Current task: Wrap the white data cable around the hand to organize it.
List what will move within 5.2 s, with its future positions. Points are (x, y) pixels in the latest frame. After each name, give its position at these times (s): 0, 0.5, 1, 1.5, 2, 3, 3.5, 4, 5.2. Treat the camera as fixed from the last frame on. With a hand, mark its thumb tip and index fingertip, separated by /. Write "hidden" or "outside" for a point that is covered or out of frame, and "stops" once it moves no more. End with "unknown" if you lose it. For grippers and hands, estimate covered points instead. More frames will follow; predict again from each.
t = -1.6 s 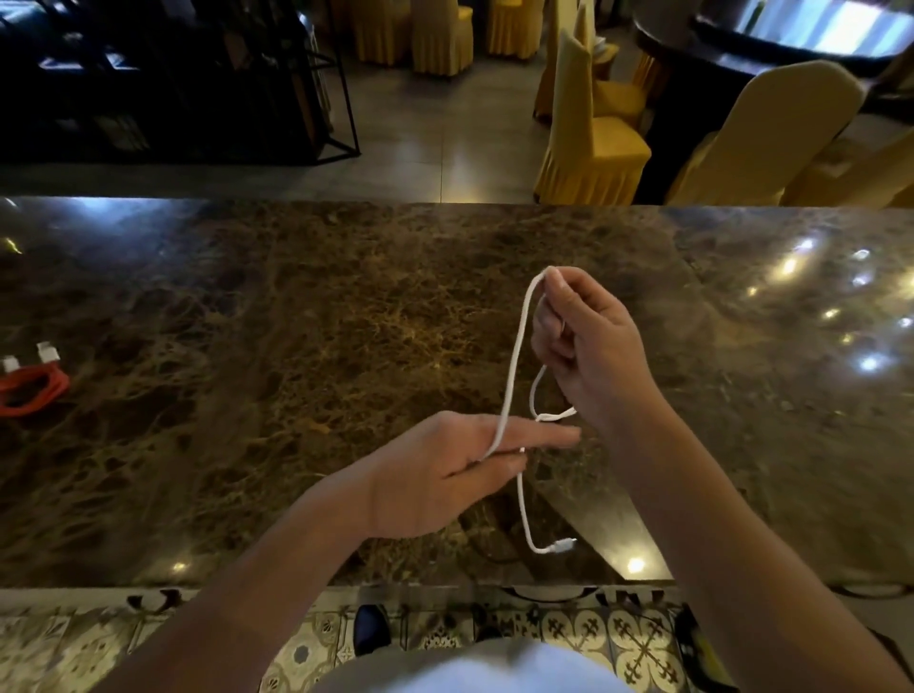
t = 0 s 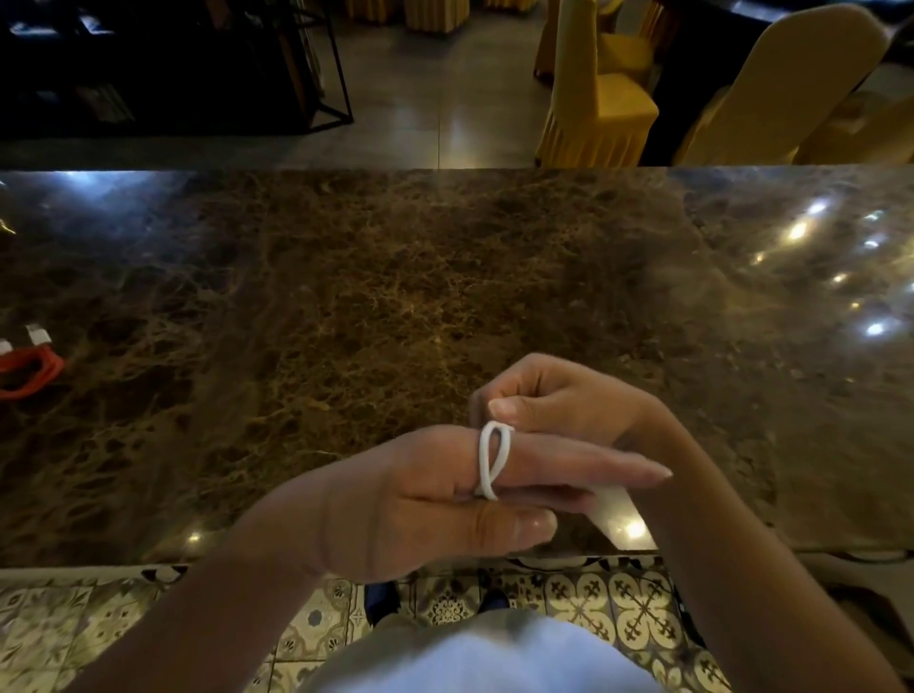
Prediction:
white data cable: (493, 454) (448, 375) (472, 357) (474, 359) (386, 310) (404, 248) (424, 313) (385, 318) (454, 448)
right hand: (473, 406)/(496, 449) (476, 415)/(499, 462) (565, 352)/(600, 394) (495, 295)/(477, 260) (436, 431)/(462, 439) (550, 349)/(557, 326) (535, 293)/(557, 292) (412, 334)/(415, 395) (413, 378)/(439, 409)

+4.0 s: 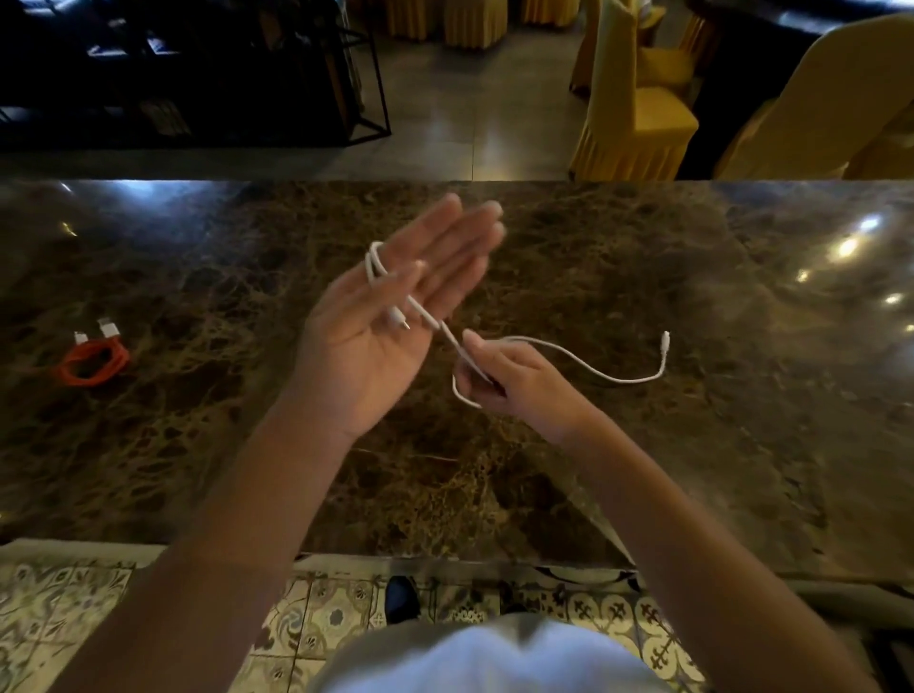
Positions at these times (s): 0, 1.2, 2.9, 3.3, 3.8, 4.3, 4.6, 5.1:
white data cable: (436, 321) (501, 448) (497, 409) (544, 476) (452, 368) (474, 376) (518, 462) (448, 339)
left hand: (423, 272)/(469, 218) (545, 549)/(583, 517) (530, 421)/(557, 373) unknown
right hand: (458, 338)/(458, 397) (464, 379)/(486, 411) (520, 311)/(518, 339) (479, 397)/(506, 423) (503, 408)/(512, 457) (486, 457)/(479, 477) (534, 378)/(549, 388) (482, 420)/(471, 372)

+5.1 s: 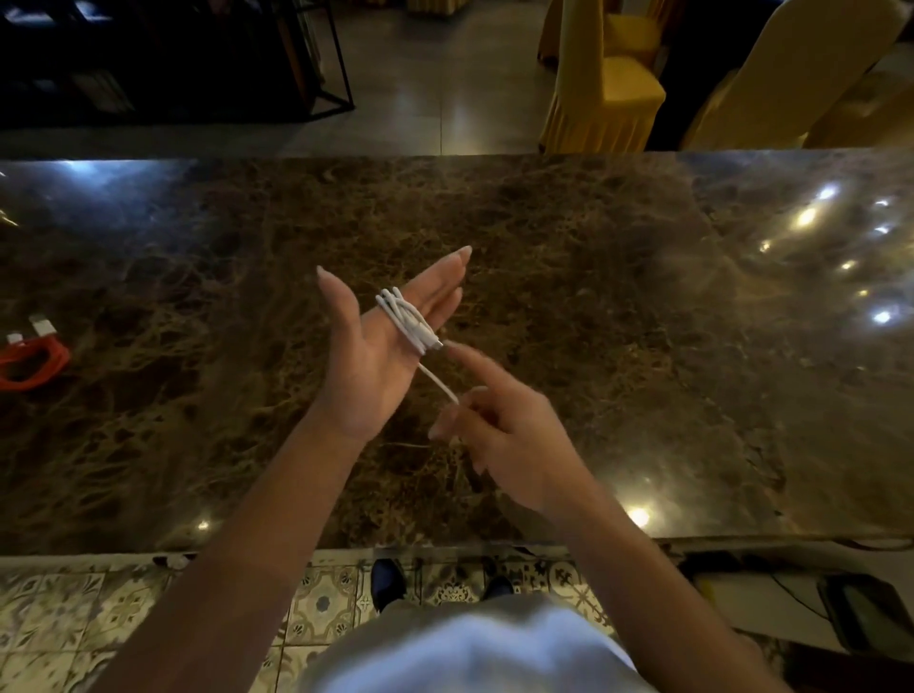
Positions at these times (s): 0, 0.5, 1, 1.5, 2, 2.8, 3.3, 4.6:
white data cable: (410, 323) (442, 349) (466, 357) (462, 346) (470, 351) (471, 367) (436, 350) (415, 370)
left hand: (340, 264)/(464, 265) (426, 303)/(492, 297) (462, 325)/(497, 295) (430, 277)/(492, 291) (494, 326)/(513, 298) (462, 318)/(513, 317) (377, 293)/(474, 305) (348, 294)/(456, 333)
right hand: (450, 406)/(437, 356) (470, 347)/(463, 349) (493, 345)/(493, 327) (500, 368)/(488, 363) (521, 342)/(500, 334) (498, 346)/(478, 361) (451, 361)/(460, 329) (432, 425)/(425, 413)

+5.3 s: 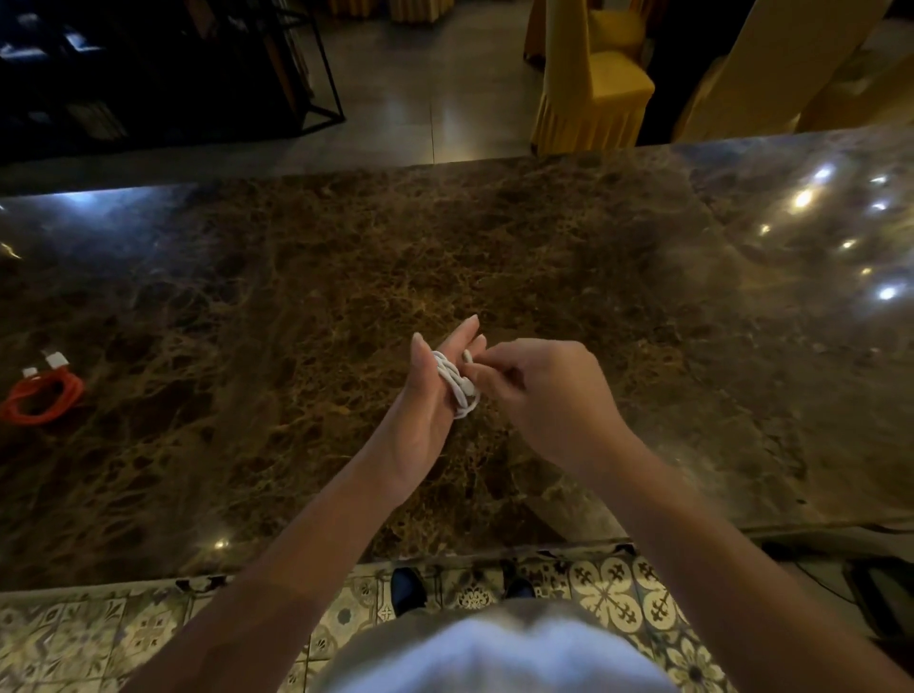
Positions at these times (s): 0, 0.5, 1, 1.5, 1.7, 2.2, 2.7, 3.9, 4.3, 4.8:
white data cable: (457, 383) (469, 383) (456, 373) (421, 371) (453, 377) (426, 369) (437, 374) (418, 485) (407, 469) (385, 470)
left hand: (443, 347)/(482, 327) (444, 327)/(516, 364) (442, 323)/(501, 338) (462, 354)/(451, 314) (458, 343)/(484, 323) (392, 324)/(461, 310) (422, 345)/(455, 305) (463, 433)/(517, 470) (415, 389)/(454, 488) (412, 401)/(441, 490)
right hand: (469, 364)/(468, 370) (460, 396)/(473, 395) (460, 397)/(455, 381) (443, 379)/(440, 370) (452, 398)/(446, 382) (451, 390)/(461, 348) (440, 391)/(440, 372) (431, 435)/(426, 454) (437, 430)/(437, 446) (427, 438)/(419, 471)

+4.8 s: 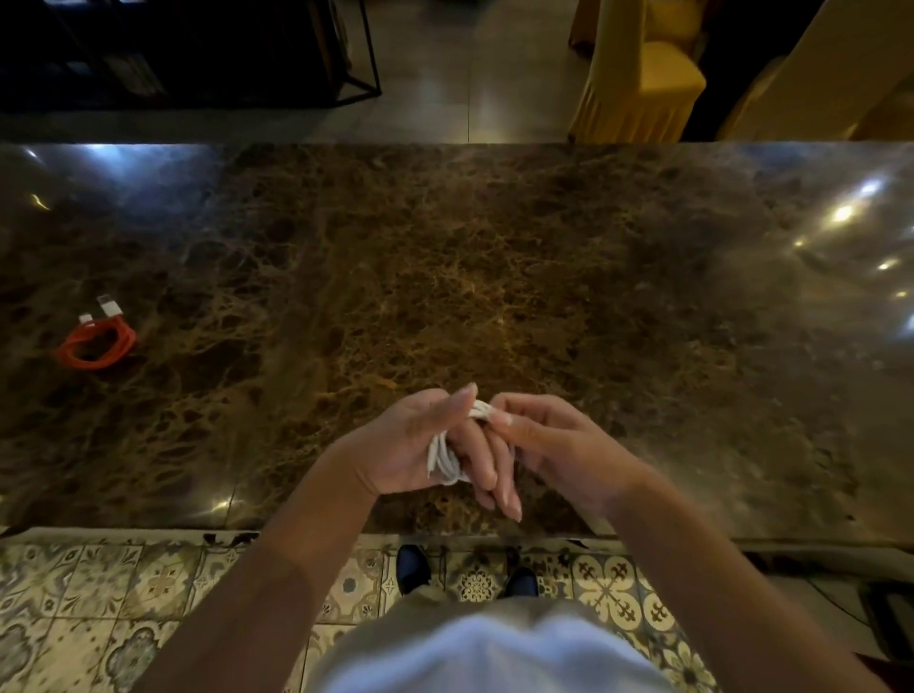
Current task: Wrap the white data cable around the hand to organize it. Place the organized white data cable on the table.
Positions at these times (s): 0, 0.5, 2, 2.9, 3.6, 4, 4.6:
white data cable: (453, 443) (485, 392) (501, 399) (493, 370) (284, 362) (198, 346) (173, 337)
left hand: (491, 377)/(515, 468) (497, 332)/(495, 438) (467, 325)/(505, 421) (476, 382)/(479, 340) (266, 378)/(245, 357) (174, 349)/(159, 351) (144, 331)/(133, 341)
right hand: (491, 416)/(478, 448) (483, 392)/(501, 415) (521, 366)/(518, 381) (508, 347)/(515, 360) (286, 333)/(284, 326) (202, 315)/(201, 312) (171, 307)/(182, 306)

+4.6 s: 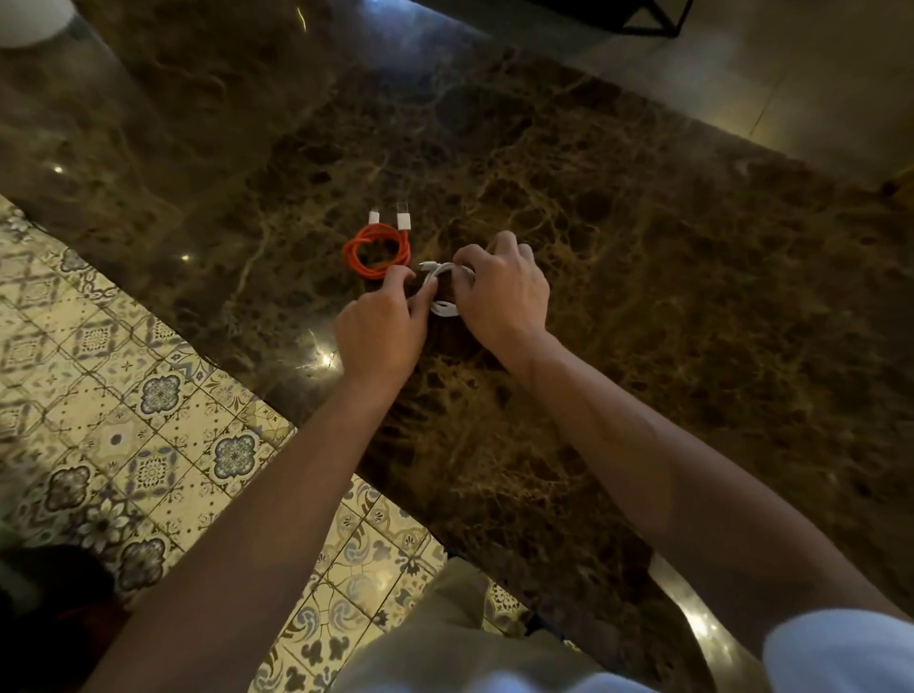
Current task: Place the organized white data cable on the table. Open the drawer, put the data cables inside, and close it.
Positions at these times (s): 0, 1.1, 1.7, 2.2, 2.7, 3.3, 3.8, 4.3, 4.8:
left hand: (431, 275)/(409, 273) (377, 272)/(364, 254) (564, 352)/(554, 292) (786, 641)/(804, 543) outside/(812, 665) outside/(808, 652) stops
right hand: (461, 258)/(464, 256) (479, 253)/(492, 231) (669, 379)/(684, 335) outside outside outside outside outside outside

